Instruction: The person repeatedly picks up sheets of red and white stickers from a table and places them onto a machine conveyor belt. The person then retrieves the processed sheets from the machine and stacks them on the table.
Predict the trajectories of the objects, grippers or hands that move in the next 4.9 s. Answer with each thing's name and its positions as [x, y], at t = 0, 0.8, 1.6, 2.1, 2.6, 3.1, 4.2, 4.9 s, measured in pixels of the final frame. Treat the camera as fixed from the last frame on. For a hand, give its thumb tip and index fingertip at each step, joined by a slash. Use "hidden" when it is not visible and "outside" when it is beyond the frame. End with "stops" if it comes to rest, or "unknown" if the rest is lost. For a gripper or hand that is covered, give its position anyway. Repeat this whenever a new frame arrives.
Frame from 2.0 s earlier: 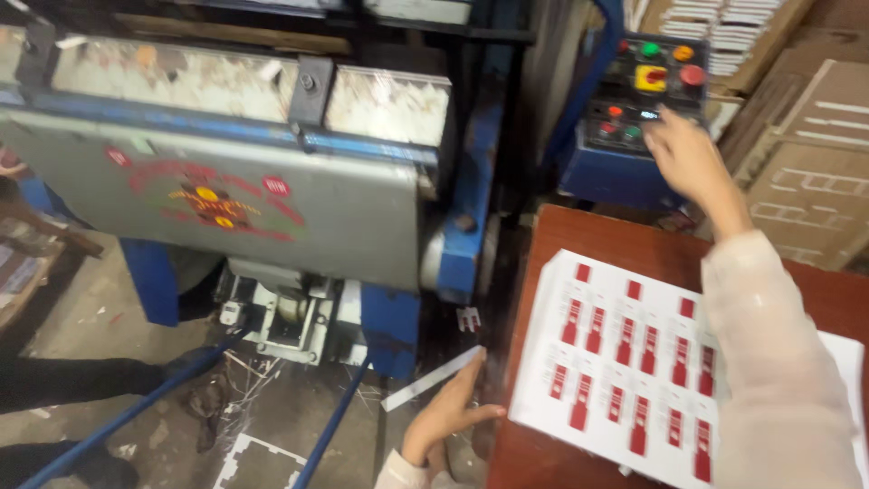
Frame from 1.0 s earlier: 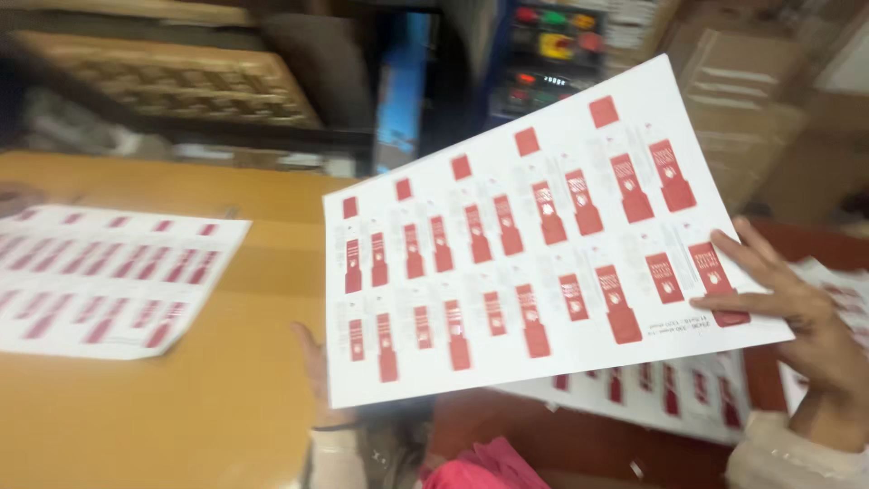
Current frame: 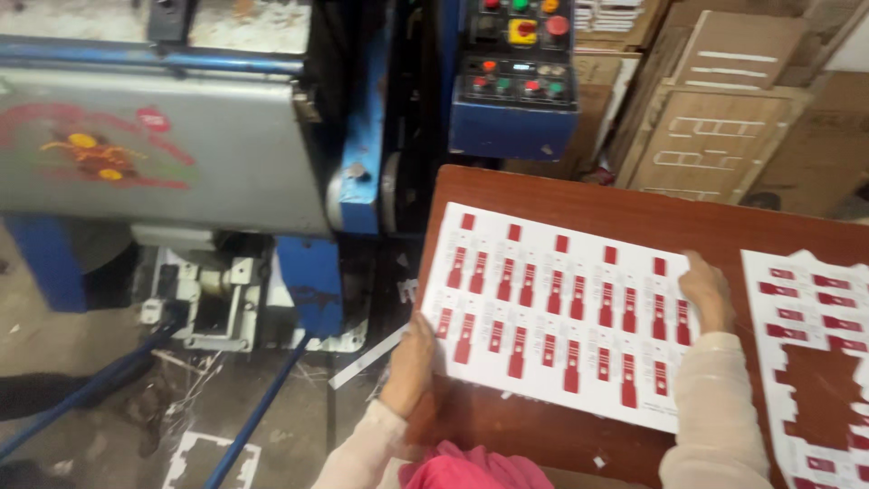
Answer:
red and white printed sheet: [557, 312] [526, 263] [526, 263] hidden hidden hidden hidden hidden
red and white printed sheet: hidden [11, 132] [527, 283] [573, 318] [543, 281] [543, 281] hidden hidden
red and white printed sheet: hidden hidden [135, 215] hidden hidden hidden [562, 312] [561, 307]
left hand: [420, 354]/[414, 312] [385, 327]/[385, 315] [387, 298]/[413, 293] [412, 362]/[405, 313] [435, 370]/[423, 310] [380, 325]/[380, 309] [450, 291]/[446, 271] [427, 340]/[425, 304]
right hand: [690, 278]/[687, 252] [191, 185]/[178, 155] [723, 397]/[691, 373] [700, 293]/[710, 254] [666, 274]/[678, 235] [318, 118]/[317, 90] [725, 417]/[692, 381] [695, 267]/[688, 250]

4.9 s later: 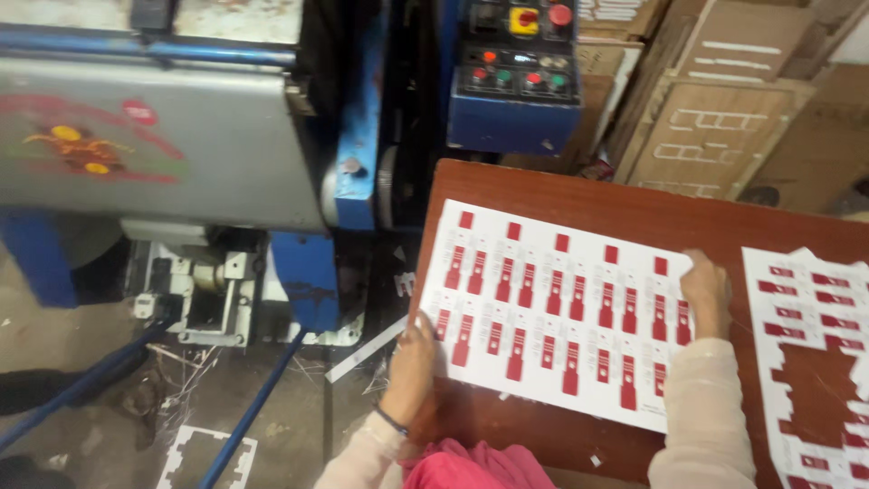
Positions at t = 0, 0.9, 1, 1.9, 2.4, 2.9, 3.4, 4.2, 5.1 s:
red and white printed sheet: [557, 312] [506, 230] [506, 230] hidden hidden hidden hidden hidden hidden
red and white printed sheet: hidden outside outside [569, 312] [568, 305] [492, 248] [492, 248] hidden hidden
red and white printed sheet: hidden hidden outside hidden hidden hidden [14, 159] [578, 310] [561, 258]
left hand: [419, 346]/[417, 309] [383, 316]/[386, 300] [363, 307]/[375, 293] [438, 286]/[425, 253] [426, 339]/[422, 305] [426, 331]/[403, 279] [389, 322]/[390, 303] [449, 295]/[449, 276] [447, 345]/[436, 307]
right hand: [693, 269]/[687, 252] [158, 167]/[141, 154] [117, 125]/[79, 118] [745, 379]/[716, 352] [710, 257]/[698, 243] [545, 114]/[544, 107] [146, 155]/[123, 149] [729, 409]/[700, 376] [666, 241]/[682, 210]

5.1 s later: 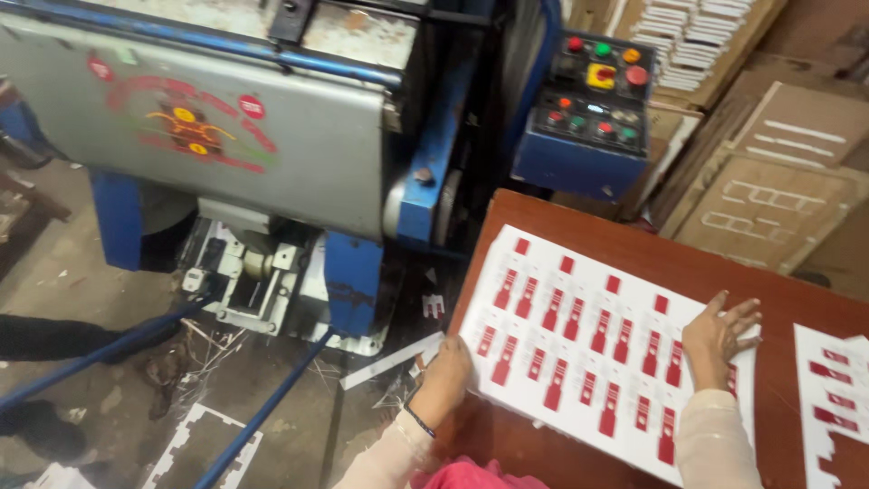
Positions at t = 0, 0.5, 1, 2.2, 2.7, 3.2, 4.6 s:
red and white printed sheet: hidden hidden [129, 112] [606, 346] [572, 321] [572, 321] hidden
red and white printed sheet: hidden hidden [10, 221] hidden hidden [111, 126] [608, 352]
left hand: [463, 381]/[457, 340] [420, 341]/[416, 320] [312, 299]/[367, 284] [454, 369]/[457, 347] [444, 366]/[432, 313] [419, 352]/[423, 339] [455, 369]/[457, 347]
right hand: [697, 311]/[717, 283] [354, 136]/[354, 102] [312, 138]/[281, 121] [747, 329]/[744, 307] [582, 158]/[579, 151] [222, 127]/[199, 117] [748, 336]/[743, 318]

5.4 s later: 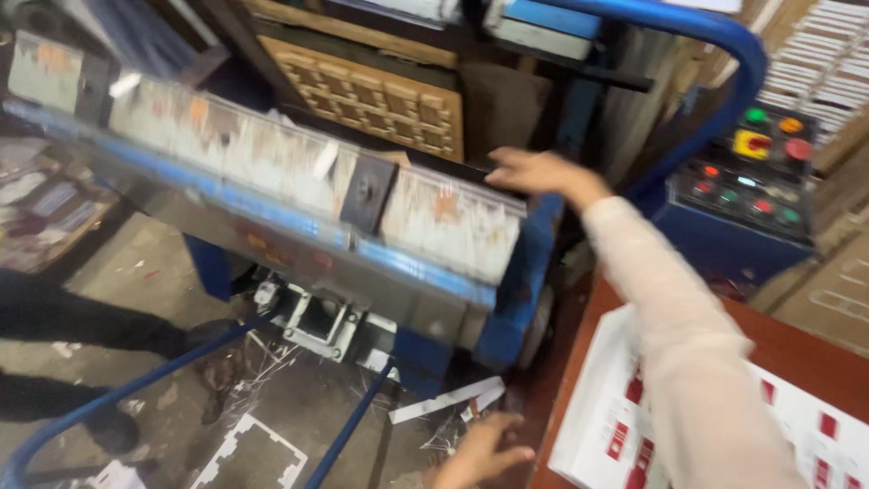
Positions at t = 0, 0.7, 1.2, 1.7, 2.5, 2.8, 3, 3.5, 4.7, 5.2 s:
red and white printed sheet: hidden [676, 371] outside [759, 478] [707, 366] [707, 366] [707, 366] [707, 366] hidden hidden
red and white printed sheet: hidden [270, 260] [270, 260] [270, 260] [270, 260] [239, 163] [442, 245] outside [741, 389] [741, 389]
red and white printed sheet: hidden hidden hidden hidden hidden [48, 308] [48, 308] [48, 308] hidden [276, 167]
left hand: [529, 457]/[519, 419] [436, 356]/[494, 343] [562, 438]/[564, 403] [558, 442]/[555, 409] [512, 335]/[535, 340] [467, 341]/[505, 339] [424, 317]/[476, 304] [610, 393]/[606, 359] [573, 454]/[554, 368] [526, 404]/[536, 380]
right hand: [501, 185]/[498, 159] outside outside outside [434, 199]/[436, 168] [359, 193]/[334, 186] [610, 295]/[580, 275] outside [732, 214]/[727, 202] [377, 214]/[347, 207]

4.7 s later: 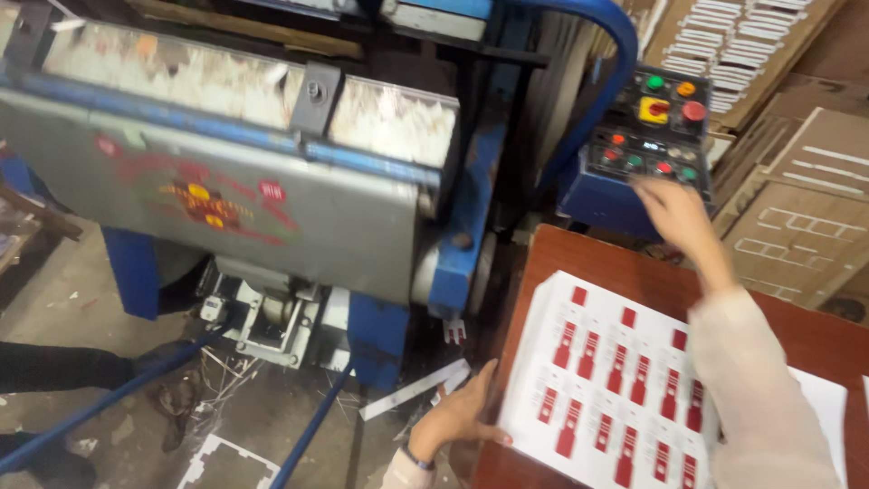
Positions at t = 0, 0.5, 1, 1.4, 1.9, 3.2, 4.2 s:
red and white printed sheet: hidden [153, 191] [670, 399] [704, 427] [704, 427] [704, 427] hidden
red and white printed sheet: hidden outside outside hidden hidden [267, 309] [679, 443]
left hand: [505, 444]/[485, 361] [456, 402]/[470, 375] [471, 379]/[498, 363] outside/[678, 487] outside [354, 382]/[415, 360] [504, 437]/[503, 409]
right hand: [632, 194]/[628, 182] [286, 227]/[253, 223] outside outside [801, 434]/[783, 405] [447, 312]/[421, 311] [823, 398]/[836, 371]

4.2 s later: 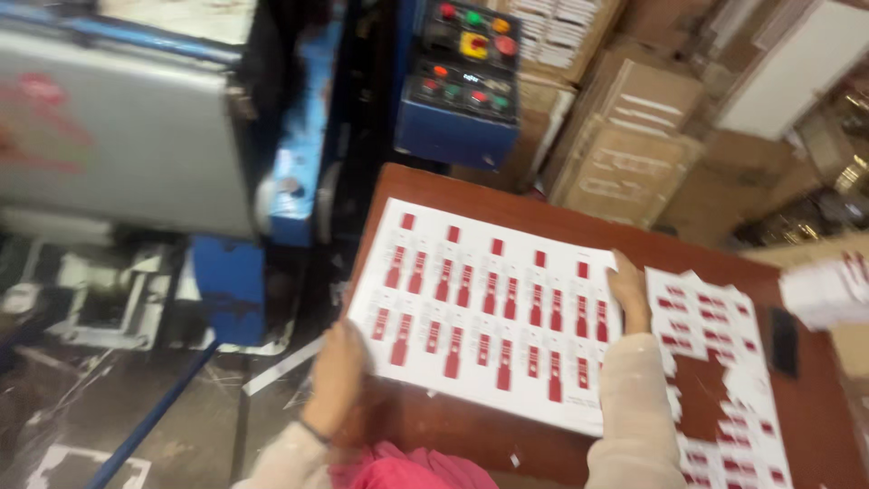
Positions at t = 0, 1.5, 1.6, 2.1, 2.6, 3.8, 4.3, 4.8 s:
red and white printed sheet: [486, 315] [335, 268] [335, 268] hidden hidden hidden hidden hidden
red and white printed sheet: hidden outside [151, 148] [512, 319] [485, 297] [399, 226] [399, 226] hidden
red and white printed sheet: hidden outside outside hidden hidden outside [501, 307] [491, 309]
left hand: [344, 348]/[340, 322] [154, 275]/[214, 249] [132, 267]/[198, 239] [364, 331]/[357, 285] [358, 343]/[360, 296] [255, 310]/[295, 295] [390, 308]/[387, 291] [369, 352]/[373, 293]
right hand: [605, 263]/[614, 241] [316, 145]/[277, 137] [437, 222]/[409, 202] [650, 368]/[652, 348] [604, 262]/[626, 248] [189, 137]/[125, 125] [652, 404]/[630, 380] [621, 266]/[623, 255]

